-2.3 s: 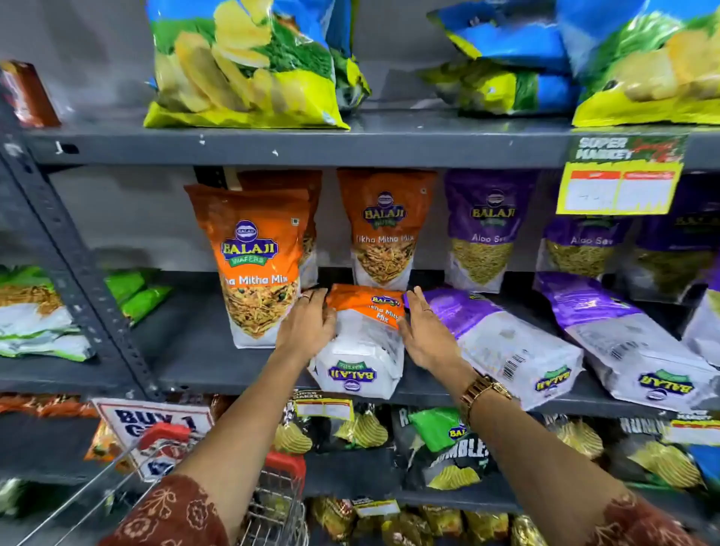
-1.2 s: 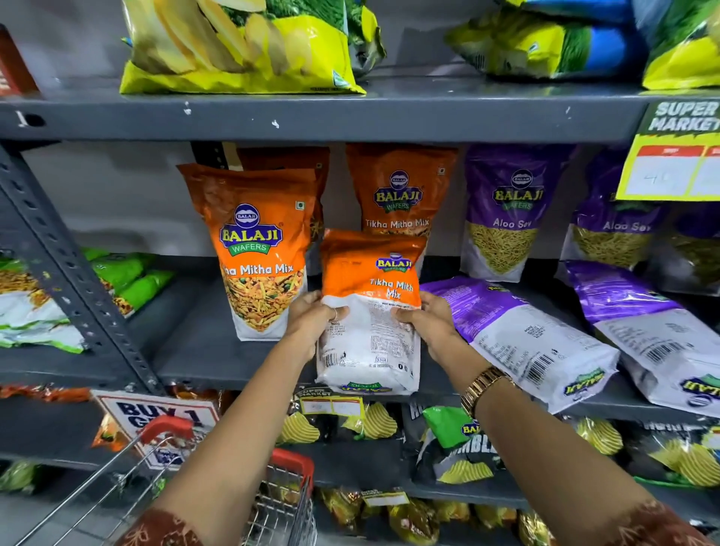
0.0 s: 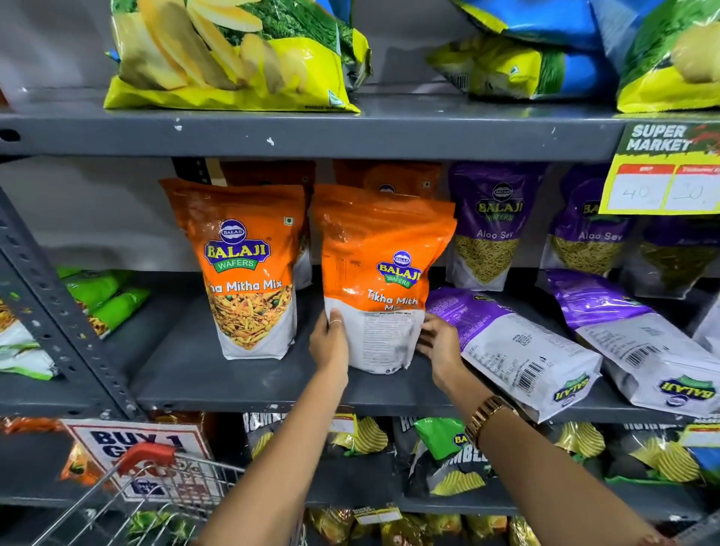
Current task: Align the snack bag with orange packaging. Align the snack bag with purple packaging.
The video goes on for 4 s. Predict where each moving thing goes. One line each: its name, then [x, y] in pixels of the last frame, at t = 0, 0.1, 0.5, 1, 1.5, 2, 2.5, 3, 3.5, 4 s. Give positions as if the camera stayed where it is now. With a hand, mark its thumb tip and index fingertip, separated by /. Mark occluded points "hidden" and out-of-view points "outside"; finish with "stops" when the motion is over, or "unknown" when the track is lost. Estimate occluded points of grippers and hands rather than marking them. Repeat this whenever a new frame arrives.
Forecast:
orange Balaji Tikha Mitha Mix snack bag: [378, 281] [378, 283] [376, 283] [364, 274] [374, 272] stops
purple Balaji Aloo Sev snack bag: [512, 347] [512, 347] [512, 347] [512, 347] [512, 347] [512, 347] [512, 347] [516, 338] [531, 273] [520, 274]
left hand: [335, 311]/[333, 310] [334, 303]/[336, 307] [371, 345]/[378, 345] [323, 336]/[323, 322] [343, 320]/[335, 308] [351, 321]/[338, 313] [450, 324]/[448, 328] [476, 321]/[468, 322] [478, 291]/[487, 275] [453, 285]/[467, 284]
right hand: [425, 327]/[410, 320] [426, 325]/[409, 325] [398, 295]/[386, 301] [396, 297]/[397, 294] [394, 310]/[400, 314] [465, 284]/[459, 287] [523, 292]/[528, 300] [502, 315]/[513, 317] [534, 301]/[550, 281] [545, 313]/[558, 304]

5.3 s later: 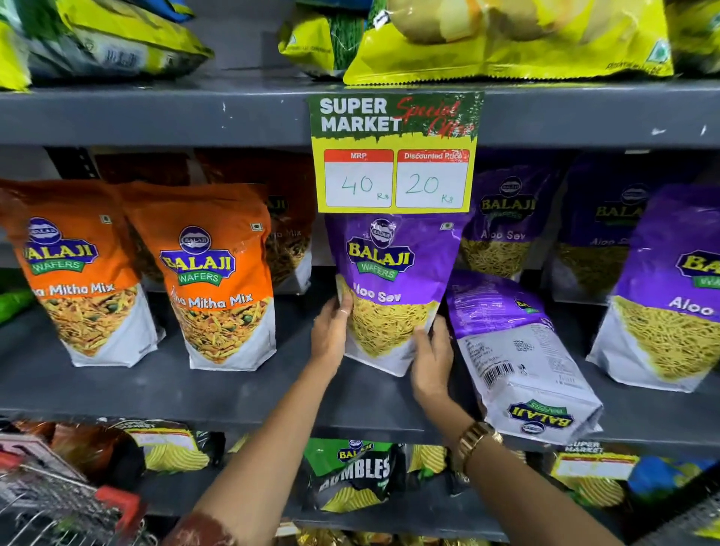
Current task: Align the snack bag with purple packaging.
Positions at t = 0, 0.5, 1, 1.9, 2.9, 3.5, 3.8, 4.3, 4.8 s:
purple Balaji Aloo Sev snack bag: [391, 284] [380, 280] stops
purple Balaji Aloo Sev snack bag: [518, 356] [518, 356] [518, 356] [509, 353] [538, 283] [540, 300] [552, 284] [525, 278] [524, 278]
left hand: [351, 292]/[352, 296] [348, 303]/[342, 308] [339, 310]/[340, 307] [477, 331]/[456, 354] [464, 288]/[488, 289] [501, 288]/[507, 295] [495, 312]/[485, 318] [518, 314]/[473, 306] [516, 322]/[473, 306]
right hand: [414, 324]/[415, 316] [420, 319]/[414, 314] [415, 321]/[410, 314] [528, 312]/[547, 328] [568, 331]/[583, 317] [529, 357]/[546, 333] [564, 342]/[562, 332] [553, 329]/[539, 314] [547, 327]/[536, 327]

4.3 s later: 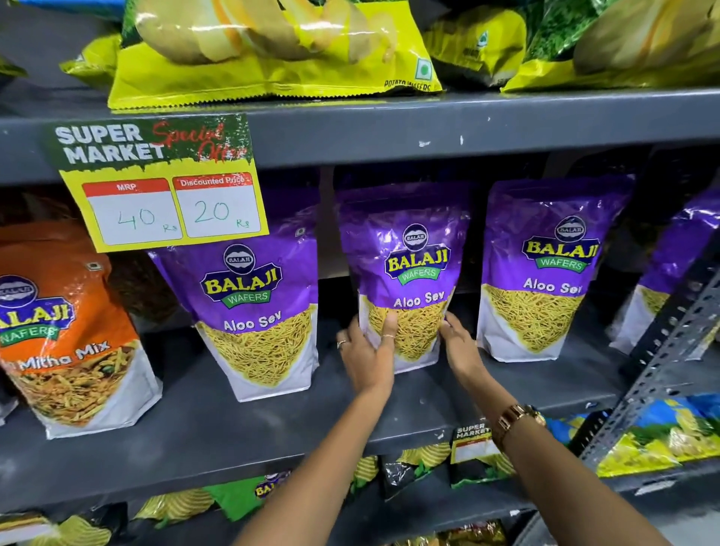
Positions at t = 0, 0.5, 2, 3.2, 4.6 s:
left hand: [393, 317]/[365, 313] [396, 325]/[366, 313] [361, 290]/[359, 284] [351, 296]/[354, 302] [219, 342]/[229, 347]
right hand: [440, 323]/[429, 311] [434, 322]/[431, 322] [460, 273]/[448, 272] [461, 290]/[441, 283] [292, 350]/[299, 339]

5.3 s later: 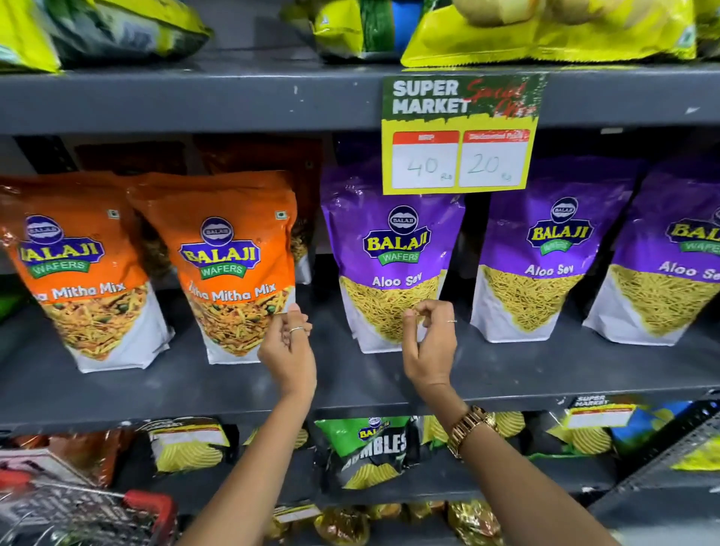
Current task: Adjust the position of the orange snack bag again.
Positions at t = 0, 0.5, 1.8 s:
left hand: [291, 308]/[305, 319] [215, 307]/[203, 308] [225, 326]/[202, 315]
right hand: [412, 309]/[415, 307] [297, 313]/[308, 303] [254, 332]/[279, 311]

